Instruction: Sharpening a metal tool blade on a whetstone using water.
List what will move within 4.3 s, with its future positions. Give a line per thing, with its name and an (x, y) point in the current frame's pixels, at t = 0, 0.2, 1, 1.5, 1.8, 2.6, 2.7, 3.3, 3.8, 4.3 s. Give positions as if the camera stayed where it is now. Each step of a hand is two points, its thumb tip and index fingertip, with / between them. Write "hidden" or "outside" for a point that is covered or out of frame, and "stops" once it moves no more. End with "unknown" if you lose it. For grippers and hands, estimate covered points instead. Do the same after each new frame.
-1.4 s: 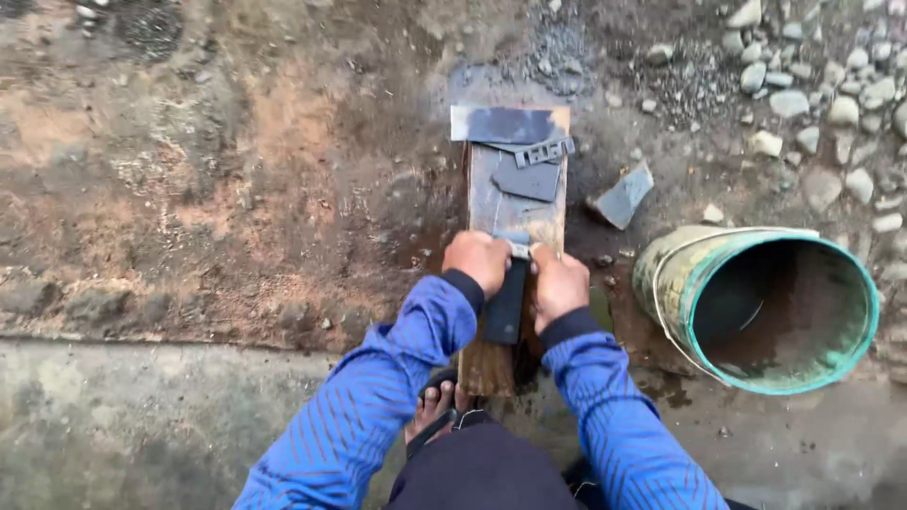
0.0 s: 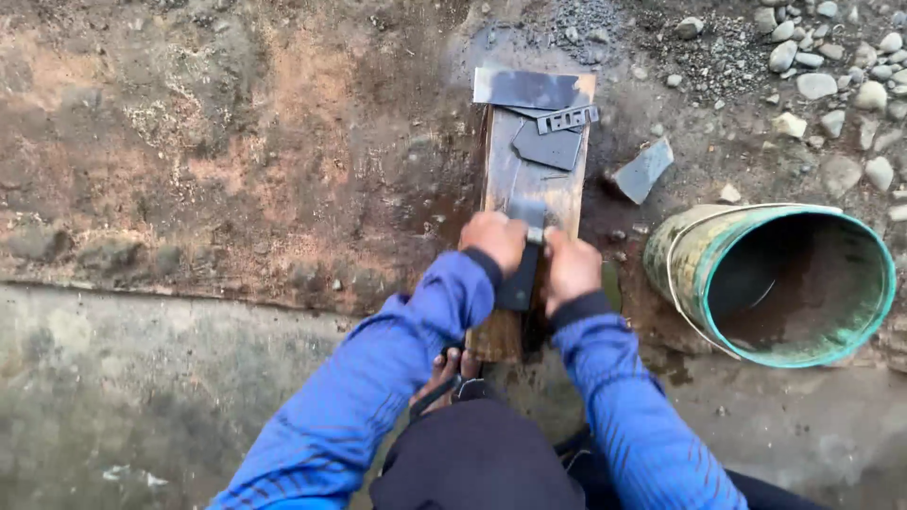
small slotted metal blade: (534, 235) (521, 302) (522, 295) (532, 234) (528, 239) (537, 244) (531, 287) (543, 230) (529, 283) (535, 249)
left hand: (523, 242)/(510, 247) (510, 292)/(503, 307) (507, 268)/(501, 270) (518, 245)/(511, 250) (514, 249)/(510, 257) (526, 244)/(513, 252) (517, 288)/(510, 287) (529, 221)/(518, 232) (517, 279)/(513, 279) (508, 242)/(511, 265)
right hand: (548, 247)/(542, 260) (545, 293)/(542, 316) (539, 289)/(542, 310) (545, 235)/(549, 255) (540, 261)/(541, 267) (551, 252)/(546, 272) (551, 285)/(539, 295) (560, 229)/(561, 253) (551, 273)/(542, 294) (564, 244)/(556, 267)

